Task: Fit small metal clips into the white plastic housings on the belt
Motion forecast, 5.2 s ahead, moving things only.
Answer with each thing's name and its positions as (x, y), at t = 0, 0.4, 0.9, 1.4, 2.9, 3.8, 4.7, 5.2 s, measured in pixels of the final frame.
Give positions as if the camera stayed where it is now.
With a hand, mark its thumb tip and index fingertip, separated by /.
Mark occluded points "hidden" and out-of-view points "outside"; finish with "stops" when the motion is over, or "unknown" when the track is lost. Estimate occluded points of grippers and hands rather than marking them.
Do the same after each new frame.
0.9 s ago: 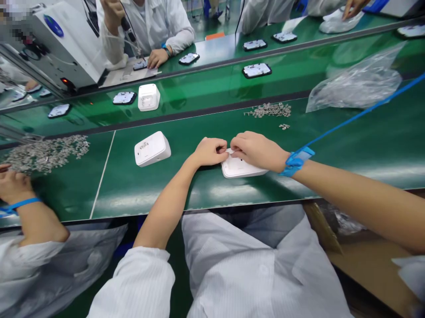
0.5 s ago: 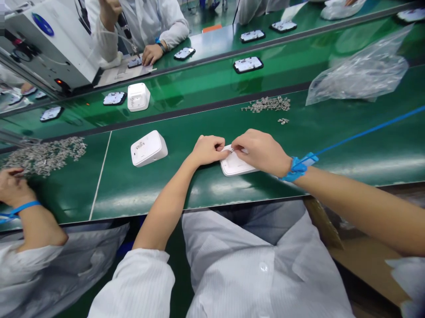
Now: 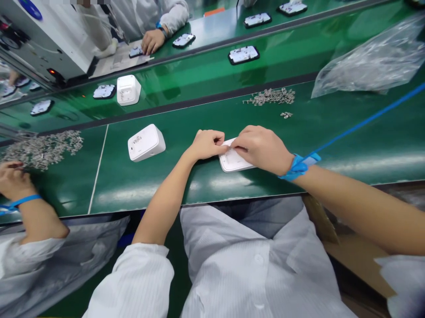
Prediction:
white plastic housing: (237, 158) (237, 157) (237, 153) (218, 158) (111, 167) stops
small tangle of metal clips: (286, 115) (286, 115) (286, 115) (286, 115) (286, 115) (286, 115) (242, 126) (244, 122)
left hand: (227, 148)/(214, 146) (227, 150)/(215, 147) (226, 149)/(216, 146) (201, 158)/(192, 147) (101, 159)/(72, 153) (186, 139)/(186, 143) (242, 126)/(239, 127) (241, 119)/(244, 119)
right hand: (236, 146)/(234, 150) (239, 143)/(232, 140) (250, 139)/(245, 135) (282, 124)/(286, 116) (260, 129)/(259, 125) (259, 132)/(256, 134) (244, 120)/(246, 123) (250, 116)/(249, 114)

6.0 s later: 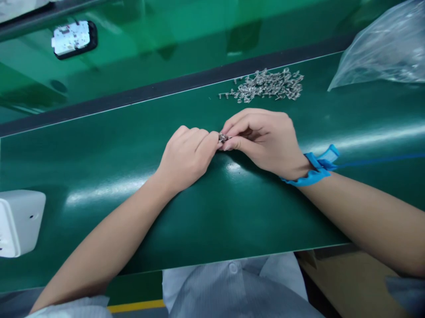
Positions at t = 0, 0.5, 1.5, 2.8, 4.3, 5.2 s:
small tangle of metal clips: (222, 138) (220, 138) (217, 140) (218, 138) (208, 139) (219, 137)
single metal spring clip: hidden hidden hidden hidden (234, 118) (203, 127)
left hand: (218, 143)/(212, 146) (217, 147)/(213, 146) (214, 144)/(204, 154) (215, 144)/(216, 137) (204, 140)/(208, 138) (214, 141)/(216, 140)
right hand: (219, 143)/(229, 144) (224, 145)/(220, 136) (215, 148)/(221, 146) (222, 140)/(219, 143) (241, 115)/(246, 123) (228, 138)/(230, 140)

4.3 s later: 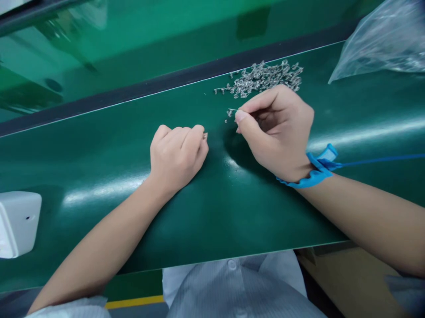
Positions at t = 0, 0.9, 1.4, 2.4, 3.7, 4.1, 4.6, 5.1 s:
small tangle of metal clips: (205, 136) (216, 134) (215, 153) (207, 143) (230, 156) hidden hidden hidden
single metal spring clip: (230, 114) (198, 124) stops
left hand: (199, 137)/(203, 136) (209, 139)/(211, 138) (218, 151)/(211, 159) (209, 136)/(198, 154) (228, 163)/(221, 168) (217, 145)/(201, 157) unknown
right hand: (235, 110)/(241, 120) (222, 136)/(225, 137) (216, 156)/(232, 159) (221, 158)/(214, 162) (227, 168)/(237, 165) (221, 153)/(218, 158) (211, 154)/(213, 133) (207, 156)/(212, 160)

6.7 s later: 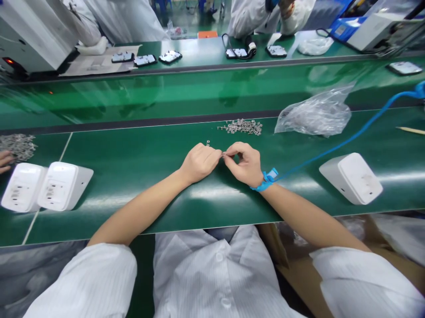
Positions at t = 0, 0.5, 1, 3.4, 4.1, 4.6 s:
right hand: (226, 156)/(227, 157) (221, 157)/(224, 144) (219, 154)/(220, 154) (223, 155)/(223, 160) (226, 149)/(229, 160) (226, 156)/(223, 157)

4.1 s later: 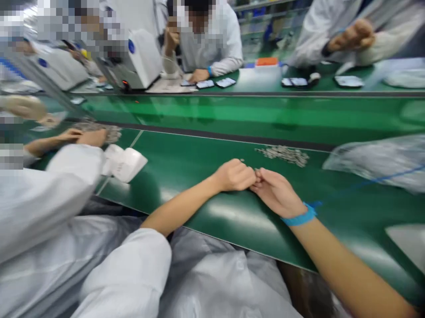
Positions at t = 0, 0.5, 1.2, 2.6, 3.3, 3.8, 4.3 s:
small tangle of metal clips: (257, 176) (257, 174) (261, 176) (260, 174) (269, 186) (269, 189) (267, 186)
left hand: (259, 177)/(250, 178) (252, 174)/(250, 179) (257, 177)/(252, 179) (255, 173)/(254, 178) (261, 188)/(249, 190) (262, 189)/(248, 189) (262, 186)/(250, 187)
right hand: (263, 169)/(263, 180) (261, 176)/(258, 177) (260, 171)/(261, 183) (262, 176)/(256, 175) (268, 182)/(271, 196) (269, 187)/(267, 191) unknown

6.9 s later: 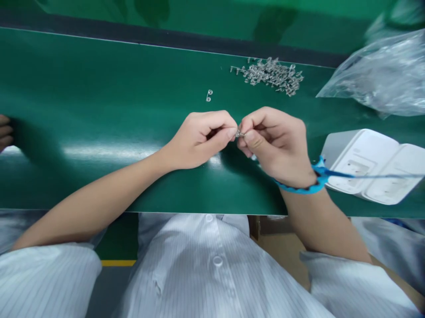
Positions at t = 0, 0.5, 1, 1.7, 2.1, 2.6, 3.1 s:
small tangle of metal clips: (239, 133) (235, 135) (231, 130) (236, 151) (240, 146) (235, 147) (238, 142)
left hand: (249, 133)/(232, 145) (237, 134)/(223, 145) (237, 126)/(222, 137) (235, 144)/(216, 152) (232, 142)/(225, 147) (235, 143)/(226, 147) (229, 140)/(230, 146)
right hand: (242, 132)/(244, 142) (234, 140)/(234, 146) (236, 132)/(230, 139) (233, 147)/(236, 157) (240, 154)/(236, 152) (231, 151)/(234, 155) (241, 140)/(235, 148)

